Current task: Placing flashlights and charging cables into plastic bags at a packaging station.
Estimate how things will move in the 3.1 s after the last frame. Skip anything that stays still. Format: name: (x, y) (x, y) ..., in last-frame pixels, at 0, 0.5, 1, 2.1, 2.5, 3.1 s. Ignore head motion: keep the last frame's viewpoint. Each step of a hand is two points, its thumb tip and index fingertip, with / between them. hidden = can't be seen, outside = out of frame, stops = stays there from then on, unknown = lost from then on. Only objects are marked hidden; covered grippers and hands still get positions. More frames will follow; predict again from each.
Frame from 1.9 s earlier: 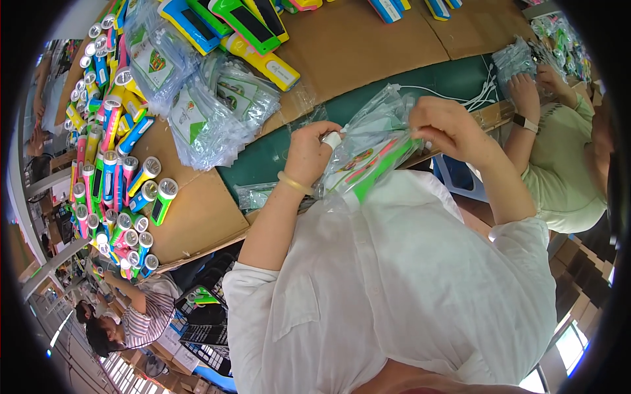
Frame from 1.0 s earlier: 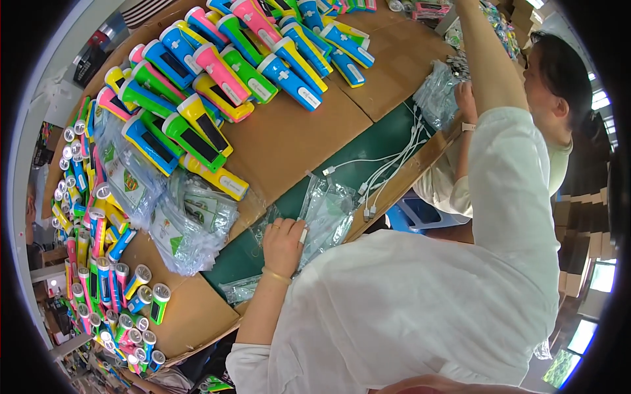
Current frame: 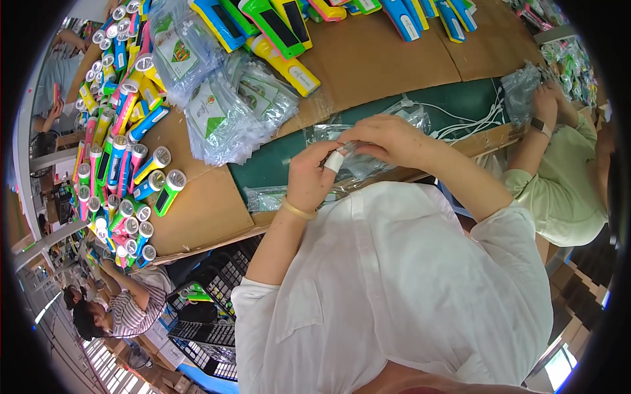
blue and pink flashlight: (401, 18) (401, 18) outside (369, 156) (377, 153) (374, 155)
clear plastic bag: (380, 143) (363, 166) (389, 143) (363, 152) (378, 146) (375, 145)
white charging cable: (454, 116) (454, 116) (454, 116) (454, 116) (445, 108) (419, 113)
left hand: (337, 155)/(337, 145) (335, 156)/(336, 149) (360, 188)/(369, 184) (348, 167)/(344, 161) (348, 171)/(342, 163) (343, 169)/(337, 163)
right hand: (360, 150)/(344, 140) (362, 156)/(354, 150) outside (384, 159)/(373, 143) (456, 114)/(458, 110) (437, 105)/(445, 115)

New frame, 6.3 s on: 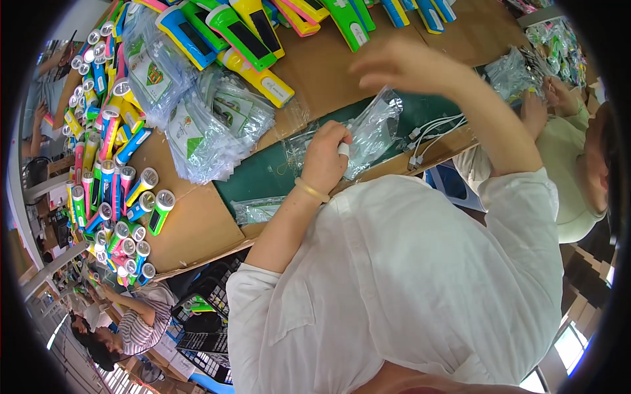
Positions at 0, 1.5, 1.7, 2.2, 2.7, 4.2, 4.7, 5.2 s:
green and yellow flashlight: (348, 23) (348, 23) (348, 23) (348, 23) (351, 10) (362, 157) (363, 159) (344, 166)
clear plastic bag: (372, 131) (352, 158) (352, 158) (357, 153) (363, 142) (358, 153) (360, 154) (344, 155)
white charging cable: (442, 122) (442, 122) (442, 122) (442, 122) (442, 122) (443, 103) (404, 132) (344, 140)
left hand: (341, 146)/(345, 140) (320, 164)/(317, 153) (322, 162)/(320, 153) (317, 176)/(318, 170) (341, 194)/(344, 190) (332, 178)/(323, 170) (329, 174)/(325, 168) (313, 176)/(306, 169)
right hand: (366, 82)/(358, 68) (347, 157)/(332, 157) (349, 155)/(335, 154) (382, 120)/(376, 113) (344, 29)/outside (451, 103)/(456, 102) (431, 118)/(440, 125) (371, 156)/(384, 149)

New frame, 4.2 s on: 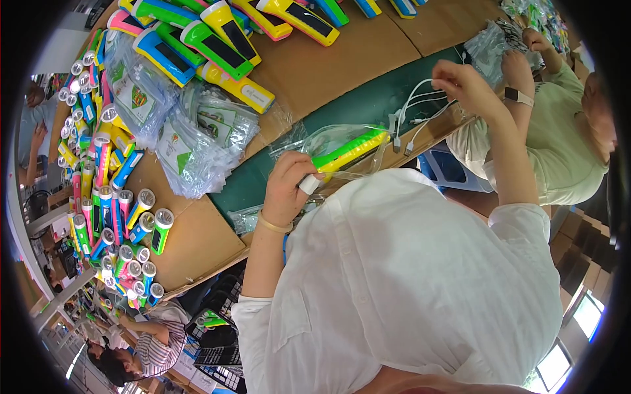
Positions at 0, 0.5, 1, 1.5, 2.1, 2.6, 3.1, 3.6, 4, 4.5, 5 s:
green and yellow flashlight: (349, 152) (350, 154) (332, 164) (317, 185) (342, 166) (390, 26) hidden hidden hidden hidden hidden
clear plastic bag: (345, 149) (347, 149) (332, 152) (338, 145) (335, 160) (400, 16) hidden hidden hidden hidden hidden
clear plastic bag: hidden hidden hidden hidden hidden (350, 152) (342, 150) (334, 151) (329, 144) (329, 158) (333, 146)
white charging cable: (424, 86) (382, 119) (325, 136) (330, 126) (330, 153) hidden hidden hidden hidden hidden hidden
left hand: (322, 177)/(313, 170) (319, 173)/(313, 167) (303, 178)/(295, 171) (305, 178)/(303, 173) (309, 165)/(310, 159) (320, 147)/(322, 134) (319, 150)/(320, 141) (308, 158)/(305, 152) (301, 165)/(296, 158) (312, 171)/(309, 161) (326, 201)/(337, 196)
right hand: (433, 85)/(438, 83) (408, 100)/(420, 107) (358, 149)/(369, 140) (320, 180)/(319, 169) (374, 138)/(374, 131) (448, 10)/(443, 8) outside (350, 126)/(348, 121) (326, 152)/(307, 150) (327, 157)/(323, 153) (300, 30)/(316, 9)

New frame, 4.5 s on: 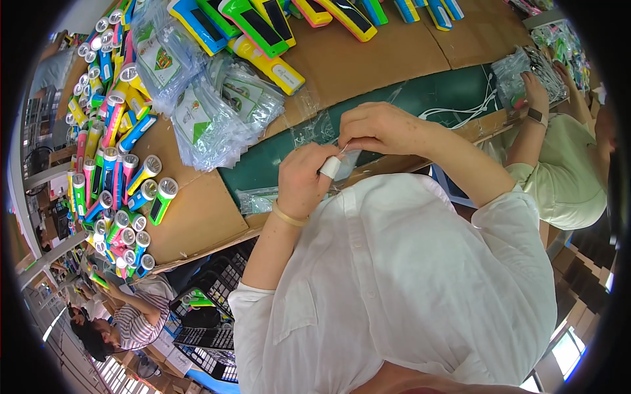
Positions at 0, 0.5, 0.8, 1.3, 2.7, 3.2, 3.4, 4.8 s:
yellow and pink flashlight: (348, 17) (343, 9) (349, 47) (370, 149) (378, 149) (364, 159) (356, 164) (477, 17)
clear plastic bag: (351, 150) (357, 138) (346, 142) (362, 167) (369, 147) (363, 150) (357, 147) (484, 16)
clear plastic bag: (256, 201) (256, 201) (256, 201) (256, 201) (256, 201) (256, 201) (256, 201) (305, 198)
white charging cable: (458, 110) (458, 110) (458, 110) (458, 110) (405, 129) (367, 137) (351, 136) hidden
left hand: (332, 160)/(332, 149) (342, 192)/(355, 188) (336, 190)/(345, 186) (339, 179)/(337, 171) (340, 167)/(335, 160) (343, 172)/(339, 166) (344, 171)/(340, 164) (278, 196)/(284, 178)
right hand: (350, 148)/(347, 143) (339, 21)/(357, 4) (344, 76)/(330, 39) (383, 154)/(369, 135) (428, 130)/(432, 134) (397, 151)/(401, 145) (373, 157)/(371, 149) (502, 11)/(498, 13)

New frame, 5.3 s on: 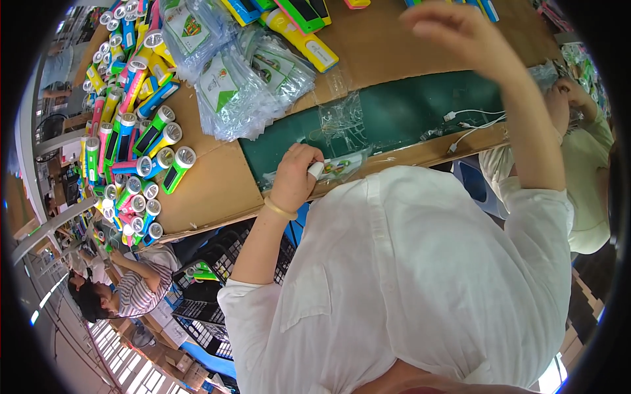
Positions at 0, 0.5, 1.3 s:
clear plastic bag: (337, 167) (365, 143) (380, 124)
left hand: (313, 170)/(318, 161) (327, 109)/(317, 101) (347, 129)/(347, 119)
right hand: (418, 25)/(411, 22) (363, 128)/(351, 128) (365, 124)/(363, 118)

